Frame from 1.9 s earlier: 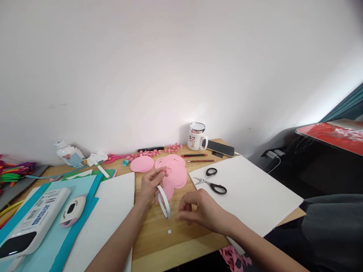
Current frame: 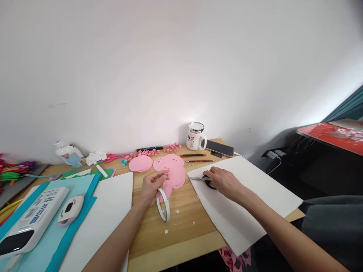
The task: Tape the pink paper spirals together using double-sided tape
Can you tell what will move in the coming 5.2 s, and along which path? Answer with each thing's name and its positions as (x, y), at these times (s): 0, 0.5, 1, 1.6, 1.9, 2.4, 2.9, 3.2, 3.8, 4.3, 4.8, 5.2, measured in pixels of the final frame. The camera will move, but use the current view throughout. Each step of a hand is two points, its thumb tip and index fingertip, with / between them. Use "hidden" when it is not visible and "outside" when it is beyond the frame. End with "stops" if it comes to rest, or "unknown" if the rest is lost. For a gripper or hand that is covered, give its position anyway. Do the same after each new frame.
white double-sided tape roll: (163, 205) (163, 205) (163, 207) (163, 207) (163, 208) (162, 215) (156, 208) (155, 206) (157, 206) (155, 212) stops
black-handled scissors: (205, 180) (194, 197) (181, 205) (182, 204) (181, 205) (183, 198) (209, 187) (206, 182) stops
small rolled pink paper flower: (166, 175) (167, 175) (168, 176) (169, 176) (169, 177) (174, 182) (167, 176) (163, 173) (165, 173) (166, 172) (169, 174) (171, 178)
left hand: (168, 176)/(169, 171) (168, 176)/(169, 172) (170, 177)/(171, 172) (170, 177)/(171, 173) (171, 178)/(172, 173) (176, 184)/(177, 179) (166, 179)/(171, 174) (163, 176)/(167, 171) (158, 181)/(168, 171) (166, 174)/(167, 169) (169, 176)/(172, 173) (170, 178)/(175, 177)
right hand: (216, 180)/(205, 177) (198, 213)/(186, 194) (187, 217)/(177, 204) (186, 216)/(179, 207) (186, 215)/(187, 211) (185, 196)/(178, 188) (221, 187)/(205, 181) (201, 182)/(199, 185) (200, 183)/(200, 188) (195, 179)/(196, 182) (170, 175)/(172, 180) (174, 178)/(174, 181)

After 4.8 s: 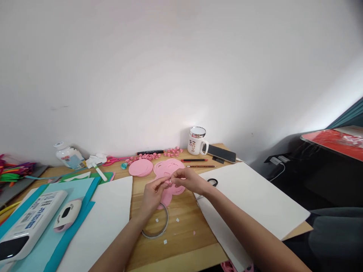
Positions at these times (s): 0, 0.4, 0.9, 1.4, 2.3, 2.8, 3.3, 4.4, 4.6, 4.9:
small white tape backing scrap: hidden hidden hidden hidden hidden hidden hidden hidden (175, 182) (174, 193)
left hand: (169, 183)/(172, 179) (170, 184)/(175, 183) (170, 185)/(176, 183) (169, 183)/(173, 181) (170, 185)/(176, 184) (170, 185)/(176, 185) (170, 184)/(175, 183) (171, 186)/(175, 185) (169, 184)/(172, 181) (166, 181)/(168, 177)
right hand: (170, 181)/(173, 186) (174, 185)/(175, 188) (173, 186)/(175, 178) (171, 183)/(174, 184) (172, 185)/(172, 189) (172, 184)/(173, 188) (172, 184)/(172, 188) (174, 186)/(173, 190) (175, 180)/(177, 184) (173, 193)/(178, 194)

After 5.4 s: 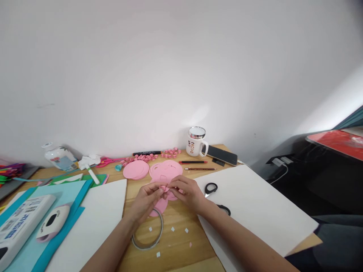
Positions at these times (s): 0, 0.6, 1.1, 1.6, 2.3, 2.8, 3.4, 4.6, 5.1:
left hand: (165, 191)/(168, 186) (168, 192)/(171, 195) (168, 192)/(173, 192) (168, 193)/(172, 185) (166, 189)/(169, 184) (168, 190)/(170, 185) (166, 188)/(170, 190) (167, 189)/(167, 186) (165, 193)/(168, 195)
right hand: (171, 190)/(166, 189) (170, 190)/(168, 192) (170, 190)/(170, 189) (166, 197)/(167, 194) (168, 192)/(166, 187) stops

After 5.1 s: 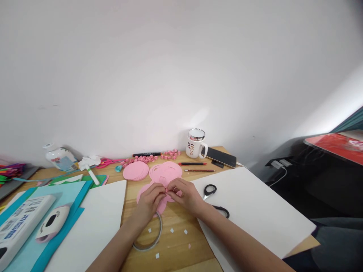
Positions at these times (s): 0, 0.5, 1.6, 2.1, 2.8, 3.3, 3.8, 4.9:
small rolled pink paper flower: (166, 191) (165, 190) (180, 156) (180, 154) hidden hidden hidden hidden
loose pink paper spiral: hidden hidden (165, 182) (165, 182) (159, 182) (158, 181) (155, 180) (161, 191)
left hand: (164, 194)/(167, 196) (164, 193)/(168, 194) (155, 189)/(159, 185) (147, 189)/(156, 181) (141, 190)/(146, 174) (147, 187)/(149, 175) (148, 177)/(155, 182) (156, 183)/(158, 178)
right hand: (169, 192)/(168, 193) (168, 193)/(165, 188) (181, 159)/(176, 158) (184, 154)/(180, 155) (165, 188)/(163, 174) (167, 189)/(164, 174) (161, 186)/(163, 185) (167, 179)/(167, 182)

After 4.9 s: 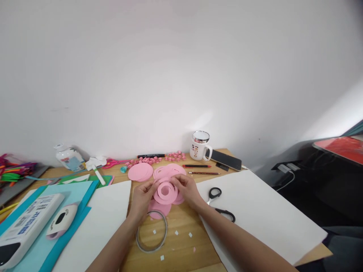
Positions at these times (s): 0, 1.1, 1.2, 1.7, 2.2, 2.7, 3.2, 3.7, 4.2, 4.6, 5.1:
loose pink paper spiral: (166, 192) (164, 209) (164, 209) (166, 212) (165, 211) (166, 211) (167, 211) (167, 213) (165, 212) (162, 215) (163, 221)
left hand: (161, 184)/(162, 179) (166, 187)/(167, 190) (166, 187)/(167, 190) (169, 188)/(168, 192) (168, 189)/(167, 192) (168, 188)/(167, 194) (169, 189)/(168, 193) (170, 188)/(168, 195) (170, 187)/(169, 196) (170, 188)/(171, 202) (173, 197)/(171, 212)
right hand: (172, 180)/(172, 183) (172, 186)/(166, 191) (171, 190)/(165, 190) (169, 192)/(168, 191) (170, 189)/(167, 190) (170, 192)/(170, 189) (172, 189)/(170, 184) (171, 189)/(172, 182) (170, 193)/(172, 186) (170, 196)/(172, 188) (169, 206)/(169, 191)

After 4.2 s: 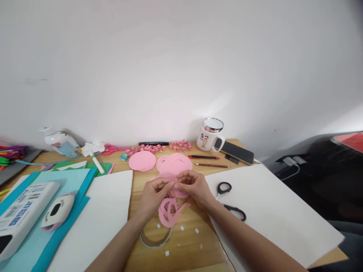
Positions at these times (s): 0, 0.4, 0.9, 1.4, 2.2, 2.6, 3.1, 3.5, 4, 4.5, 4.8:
loose pink paper spiral: (170, 209) (168, 213) (169, 220) (168, 221) (174, 204) (174, 195) (176, 191) (176, 192) (176, 187) (177, 187) (174, 190)
left hand: (176, 183)/(175, 191) (177, 184)/(177, 199) (181, 194)/(178, 210) (178, 188)/(173, 202) (178, 186)/(180, 195) (173, 181)/(177, 183) (172, 183)/(174, 182) (171, 182)/(170, 188) (167, 179)/(167, 171) (167, 180)/(168, 171) (170, 180)/(173, 175)
right hand: (176, 188)/(178, 179) (176, 192)/(178, 183) (175, 204)/(174, 186) (174, 198)/(174, 185) (180, 183)/(174, 182) (181, 177)/(180, 175) (181, 181)/(181, 172) (180, 181)/(182, 180) (185, 175)/(185, 175) (187, 173)/(187, 169) (185, 175)/(184, 171)

